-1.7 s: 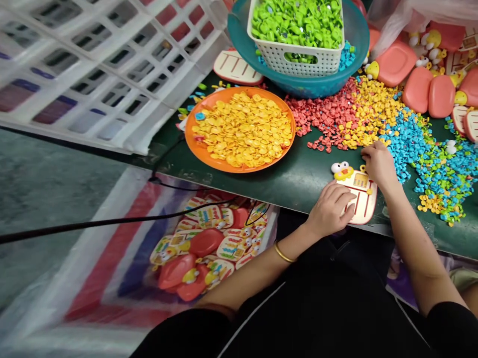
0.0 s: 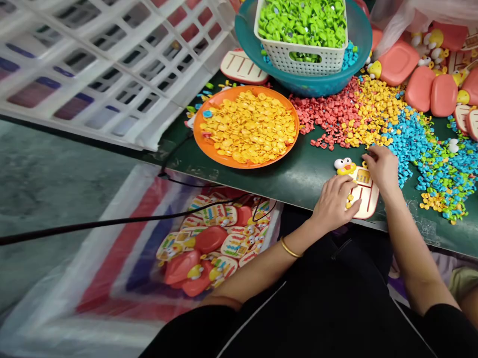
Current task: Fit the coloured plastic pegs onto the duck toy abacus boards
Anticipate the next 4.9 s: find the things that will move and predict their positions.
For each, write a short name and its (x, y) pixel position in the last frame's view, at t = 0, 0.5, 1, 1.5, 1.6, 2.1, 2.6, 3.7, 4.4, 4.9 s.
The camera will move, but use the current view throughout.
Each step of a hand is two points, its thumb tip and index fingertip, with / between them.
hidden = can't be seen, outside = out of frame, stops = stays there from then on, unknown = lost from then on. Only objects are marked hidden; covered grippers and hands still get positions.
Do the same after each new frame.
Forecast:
left hand: (359, 202)/(358, 189) (359, 201)/(353, 188) (359, 200)/(365, 186) (359, 199)/(355, 187) (358, 199)/(355, 185) (359, 200)/(368, 185) (360, 202)/(374, 196) (364, 202)/(375, 188) (364, 202)/(376, 187) (370, 211)/(374, 182)
right hand: (364, 156)/(362, 157) (373, 180)/(366, 176) (380, 153)/(377, 154) (370, 182)/(362, 181) (366, 186)/(356, 184) (371, 164)/(366, 165) (375, 183)/(369, 172) (372, 180)/(364, 180) (380, 169)/(373, 168) (379, 182)/(371, 175)

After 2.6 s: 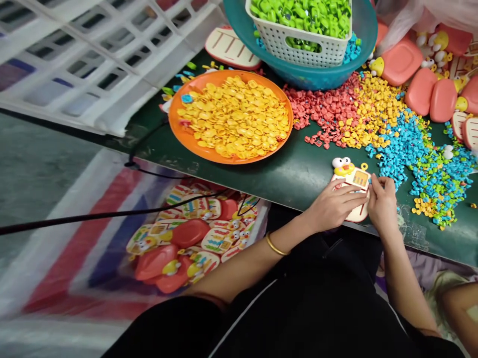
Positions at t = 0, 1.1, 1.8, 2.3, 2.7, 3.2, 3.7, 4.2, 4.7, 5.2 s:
left hand: (355, 206)/(370, 200) (360, 207)/(371, 193) (360, 206)/(372, 192) (365, 216)/(371, 186) (364, 212)/(369, 187) (364, 209)/(364, 192) (364, 206)/(362, 188) (365, 206)/(361, 187) (362, 206)/(374, 185) (366, 210)/(373, 182)
right hand: (372, 187)/(366, 175) (369, 184)/(361, 183) (378, 174)/(370, 171) (375, 187)/(367, 178) (373, 195)/(365, 185) (370, 192)/(365, 185) (408, 168)/(403, 166) (384, 177)/(378, 177) (401, 174)/(396, 172) (376, 176)/(369, 177)

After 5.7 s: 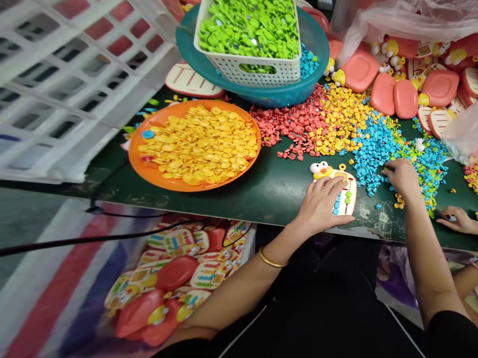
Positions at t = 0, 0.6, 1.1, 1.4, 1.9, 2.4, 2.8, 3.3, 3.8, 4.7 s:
left hand: (352, 219)/(350, 186) (352, 217)/(346, 171) (351, 216)/(351, 188) (352, 220)/(349, 193) (351, 220)/(349, 194) (351, 219)/(349, 193) (351, 219)/(349, 192) (351, 217)/(349, 192) (354, 221)/(355, 193) (338, 202)/(342, 205)
right hand: (387, 168)/(385, 168) (352, 180)/(344, 177) (405, 187)/(403, 190) (396, 183)/(393, 186) (354, 179)/(353, 184) (355, 175)/(350, 177) (352, 177)/(346, 175) (357, 189)/(348, 188) (389, 203)/(386, 203) (352, 208)/(347, 203)

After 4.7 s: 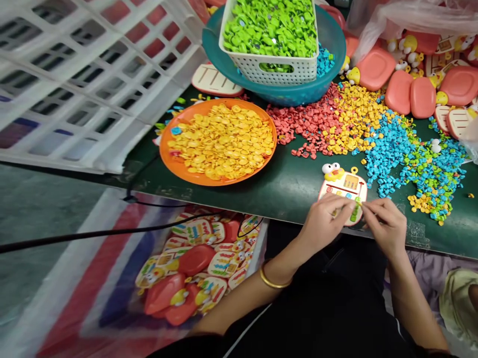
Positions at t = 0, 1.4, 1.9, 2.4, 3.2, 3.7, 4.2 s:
duck abacus board: (344, 194) (345, 196) (347, 196) (351, 206) (334, 233) hidden hidden
duck abacus board: (423, 97) (423, 97) (423, 97) (423, 97) (423, 97) (420, 95) (322, 203)
left hand: (350, 201)/(353, 204) (342, 181)/(328, 168) (347, 183)/(331, 168) (351, 188)/(334, 171) (335, 228)/(328, 214) (273, 242)/(282, 225) (315, 201)/(297, 176)
right hand: (364, 207)/(359, 202) (377, 182)/(377, 184) (370, 191)/(364, 186) (377, 198)/(371, 191) (363, 210)/(346, 207) (412, 104)/(430, 93) (355, 191)/(351, 190)

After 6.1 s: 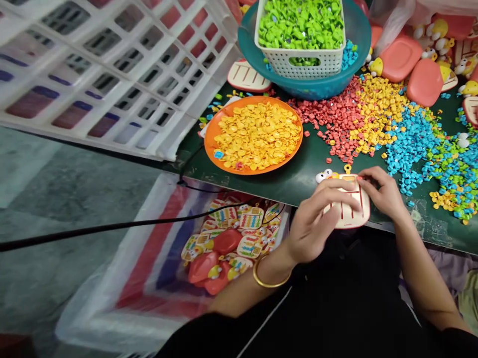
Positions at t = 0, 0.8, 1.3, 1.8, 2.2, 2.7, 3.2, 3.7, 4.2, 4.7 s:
duck abacus board: (348, 201) (357, 202) (358, 195) (359, 201) (358, 205) (363, 196) (363, 195) (363, 201) (361, 194) (360, 196)
left hand: (345, 204)/(352, 194) (355, 210)/(358, 183) (349, 202)/(352, 194) (356, 204)/(346, 207) (354, 206)/(361, 195) (353, 200)/(352, 193) (354, 200)/(358, 192) (354, 203)/(364, 194) (356, 199)/(356, 189) (353, 193)/(351, 195)
right hand: (360, 179)/(356, 178) (351, 161)/(349, 162) (377, 188)/(371, 188) (368, 200)/(359, 197) (355, 157)/(352, 160) (382, 188)/(376, 179) (377, 194)/(369, 188) (353, 150)/(349, 152) (381, 182)/(373, 179) (369, 182)/(358, 175)

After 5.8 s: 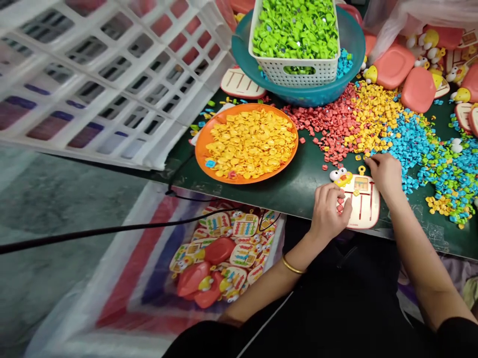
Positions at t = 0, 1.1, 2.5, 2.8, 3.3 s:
left hand: (348, 199)/(345, 198) (363, 207)/(353, 203) (359, 204)/(353, 200) (361, 205)/(361, 194) (358, 203)/(357, 193)
right hand: (370, 160)/(368, 164) (365, 193)/(357, 193) (370, 192)/(359, 189) (367, 157)/(364, 155) (372, 180)/(367, 181)

